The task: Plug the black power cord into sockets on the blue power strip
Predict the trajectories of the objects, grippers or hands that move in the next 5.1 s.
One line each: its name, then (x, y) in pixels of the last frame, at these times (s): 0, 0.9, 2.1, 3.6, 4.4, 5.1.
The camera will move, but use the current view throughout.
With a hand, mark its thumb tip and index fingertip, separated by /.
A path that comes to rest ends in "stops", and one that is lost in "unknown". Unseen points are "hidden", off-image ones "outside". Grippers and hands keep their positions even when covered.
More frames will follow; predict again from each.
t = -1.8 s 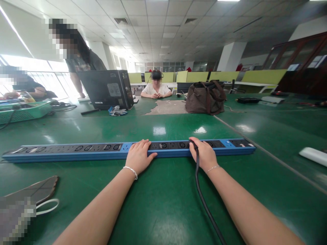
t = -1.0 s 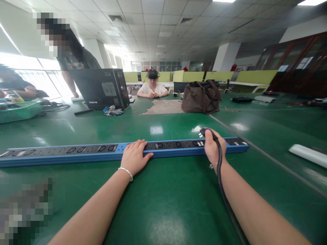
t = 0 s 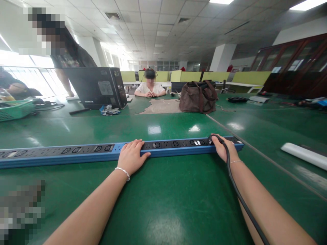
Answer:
black power cord with plug: (235, 185) (231, 188) (248, 189) (240, 186) (236, 186) (236, 186)
right hand: (213, 137)/(210, 136) (211, 140)/(210, 136) (222, 137)/(219, 136) (221, 139)/(219, 137) (214, 138)/(211, 136) (215, 138)/(212, 137)

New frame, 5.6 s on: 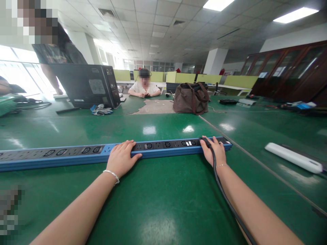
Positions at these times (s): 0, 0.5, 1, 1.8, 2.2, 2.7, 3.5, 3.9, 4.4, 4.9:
black power cord with plug: (219, 185) (219, 187) (219, 186) (200, 184) (197, 184) (193, 185) (190, 188) (190, 190) (190, 187) (173, 188)
right hand: (202, 141)/(202, 137) (202, 141)/(202, 138) (203, 139)/(202, 138) (179, 139)/(179, 135) (178, 139)/(178, 136) (176, 142)/(176, 138) (176, 143)/(177, 139) (176, 143)/(178, 139) (178, 141)/(177, 138) (153, 141)/(151, 138)

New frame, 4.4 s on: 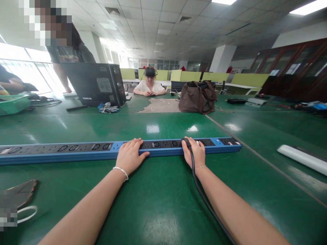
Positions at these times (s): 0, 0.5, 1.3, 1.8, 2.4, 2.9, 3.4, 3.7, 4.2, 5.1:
black power cord with plug: (198, 186) (181, 187) (153, 187) (162, 188) (153, 188) (158, 187) (165, 187) (162, 188) (151, 190) (148, 193)
left hand: (147, 152)/(143, 141) (147, 152)/(143, 142) (142, 148)/(144, 142) (147, 152)/(143, 142) (142, 148)/(143, 141) (146, 151)/(144, 142) (147, 152)/(144, 142) (146, 151)/(144, 142) (142, 147)/(143, 142) (144, 149)/(144, 136)
right hand: (185, 140)/(185, 137) (160, 140)/(159, 137) (144, 140)/(148, 137) (150, 137)/(150, 140) (144, 140)/(148, 138) (148, 137)/(149, 138) (149, 136)/(148, 142) (149, 137)/(149, 142) (143, 138)/(147, 142) (146, 147)/(150, 138)

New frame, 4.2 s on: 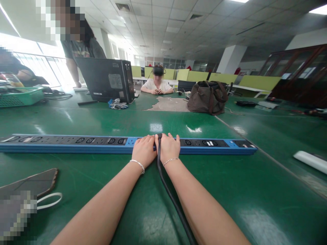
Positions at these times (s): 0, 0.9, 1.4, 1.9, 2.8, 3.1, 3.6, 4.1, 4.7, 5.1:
black power cord with plug: (165, 186) (162, 189) (160, 189) (159, 187) (156, 182) (126, 182) (111, 187) (112, 187) (115, 189) (115, 189)
left hand: (156, 144)/(156, 139) (158, 146)/(158, 134) (160, 146)/(163, 137) (161, 144)/(162, 137) (160, 135)/(160, 128) (139, 130)/(137, 124) (129, 138)/(128, 132) (130, 141)/(130, 134) (132, 143)/(131, 136) (132, 143)/(130, 136)
right hand: (157, 135)/(160, 139) (160, 144)/(163, 135) (167, 150)/(163, 138) (169, 152)/(163, 138) (170, 149)/(166, 139) stops

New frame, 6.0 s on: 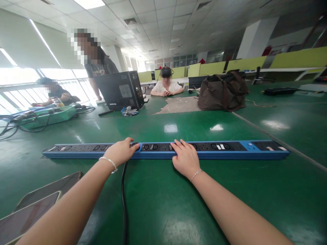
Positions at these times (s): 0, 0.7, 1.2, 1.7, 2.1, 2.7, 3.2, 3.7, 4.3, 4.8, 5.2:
black power cord with plug: (123, 189) (124, 186) (129, 184) (95, 189) (98, 192) (97, 193) (95, 195) (96, 197) (98, 198) (99, 194) (106, 194)
left hand: (137, 144)/(133, 142) (139, 145)/(137, 146) (131, 136)/(129, 136) (103, 141)/(99, 146) (108, 143)/(105, 146) (112, 143)/(108, 145) stops

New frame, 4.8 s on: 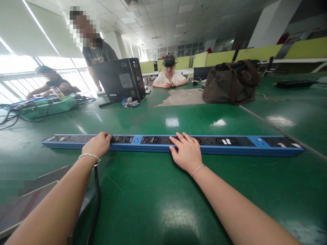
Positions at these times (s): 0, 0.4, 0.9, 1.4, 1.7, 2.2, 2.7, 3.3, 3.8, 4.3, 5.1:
black power cord with plug: (98, 185) (104, 185) (113, 186) (114, 187) (116, 187) (115, 187) (115, 188) (116, 190) (119, 184) (140, 188) (144, 189)

